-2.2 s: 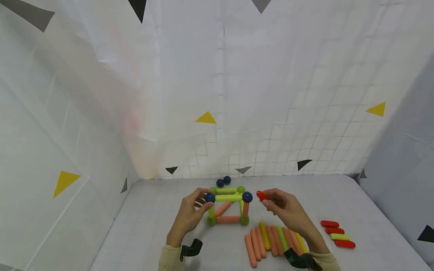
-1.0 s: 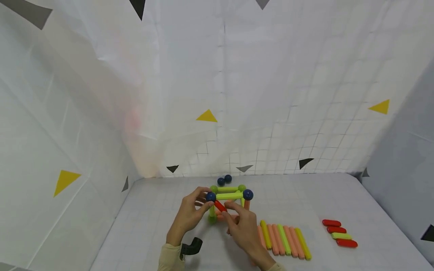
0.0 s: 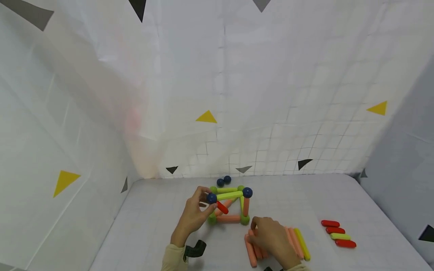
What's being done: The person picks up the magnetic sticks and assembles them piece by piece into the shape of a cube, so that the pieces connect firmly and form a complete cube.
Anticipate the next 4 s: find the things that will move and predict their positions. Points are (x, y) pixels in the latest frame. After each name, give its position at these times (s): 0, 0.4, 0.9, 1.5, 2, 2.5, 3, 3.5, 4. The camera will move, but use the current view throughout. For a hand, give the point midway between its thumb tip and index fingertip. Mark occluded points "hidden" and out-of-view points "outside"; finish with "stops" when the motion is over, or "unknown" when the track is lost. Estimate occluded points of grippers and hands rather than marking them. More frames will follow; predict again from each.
long salmon stick: (251, 251) (247, 254) (240, 255) (235, 229) (236, 226) (238, 220) (244, 219) (241, 214) (239, 218)
right hand: (254, 236) (247, 241) (242, 252) (234, 223) (232, 217) (237, 215) (247, 218) (246, 213) (244, 219)

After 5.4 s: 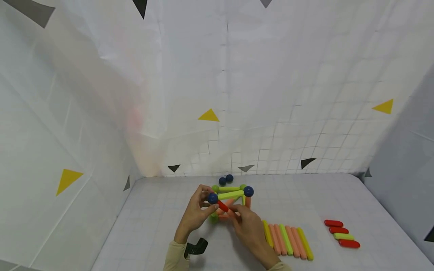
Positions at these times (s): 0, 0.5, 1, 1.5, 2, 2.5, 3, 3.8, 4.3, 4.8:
short red stick: (223, 206) (223, 206) (222, 205) (221, 204) (221, 203) (221, 203) (221, 202) (221, 201) (220, 202) (220, 196)
left hand: (221, 199) (221, 199) (220, 199) (218, 198) (219, 199) (220, 199) (221, 198) (219, 199) (219, 217) (216, 207)
right hand: (233, 211) (234, 210) (233, 209) (232, 207) (233, 206) (250, 203) (246, 212) (248, 213) (247, 216) (245, 220)

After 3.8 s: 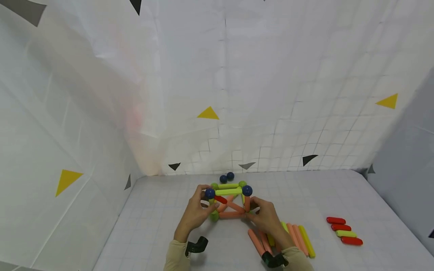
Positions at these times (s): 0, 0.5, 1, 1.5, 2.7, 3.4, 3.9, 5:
magnetic stick and ball frame: (230, 202) (230, 202) (233, 200) (237, 196) (232, 199) stops
short red stick: (221, 199) (221, 200) (221, 194) (222, 186) hidden hidden hidden hidden
long salmon stick: (236, 207) (236, 208) (234, 207) (228, 202) hidden hidden hidden hidden
long salmon stick: (256, 242) (256, 242) (256, 242) (256, 242) (256, 242) (256, 242) (256, 242) (255, 216)
dark blue ball: (231, 176) (231, 176) (231, 176) (231, 176) (280, 182) (240, 178) stops
left hand: (220, 197) (220, 215) (217, 206) (222, 197) (232, 199) (232, 199) (232, 200) (230, 196)
right hand: (249, 211) (248, 214) (246, 219) (237, 219) (283, 182) (267, 185) (262, 223) (258, 205)

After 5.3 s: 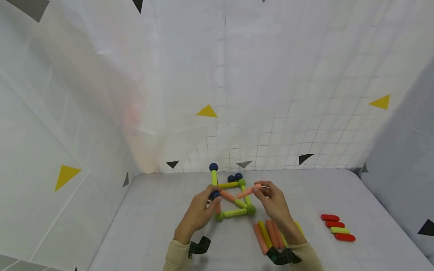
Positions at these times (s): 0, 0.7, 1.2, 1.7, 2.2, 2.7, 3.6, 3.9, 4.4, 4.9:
long salmon stick: (248, 191) (233, 195) stops
dark blue ball: (239, 177) (239, 177) (239, 177) (239, 177) (238, 174) (245, 174) (250, 187) (251, 188) stops
right hand: (258, 186) (245, 192) (245, 189) (253, 171) (238, 174) (247, 173) (254, 186) (254, 187) (256, 192) (258, 235)

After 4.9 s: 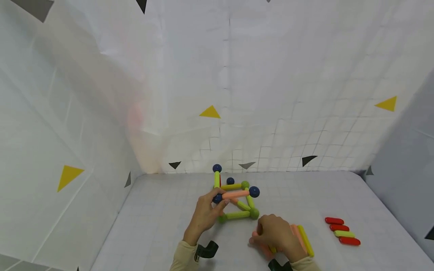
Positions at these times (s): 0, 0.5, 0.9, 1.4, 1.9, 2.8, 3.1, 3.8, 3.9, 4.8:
long salmon stick: (262, 245) (255, 229) (256, 208) (255, 207) stops
short red stick: (334, 221) (334, 221) (334, 221) (334, 221) (334, 221) (334, 221) (334, 221) (331, 220) (331, 220) (302, 197)
right hand: (260, 238) (255, 221) (259, 201) (256, 200) (255, 207) (255, 209) (257, 211) (335, 219) (334, 222) (306, 199)

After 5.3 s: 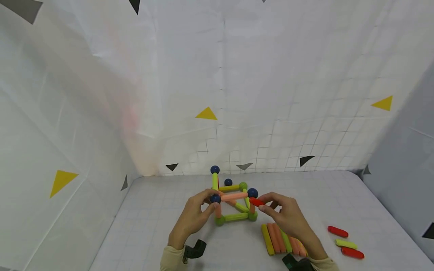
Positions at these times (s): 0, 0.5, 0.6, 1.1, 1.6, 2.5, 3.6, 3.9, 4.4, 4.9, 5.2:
short red stick: (257, 202) (232, 205) (230, 205) stops
long yellow stick: (268, 239) (268, 239) (268, 239) (268, 239) (268, 239) (253, 228) (243, 218) (246, 221) (249, 218) (248, 217) (245, 218)
right hand: (263, 205) (238, 207) (236, 207) (232, 207) (255, 215) (256, 231) (242, 216) (244, 220) (253, 218) (250, 217) (247, 217)

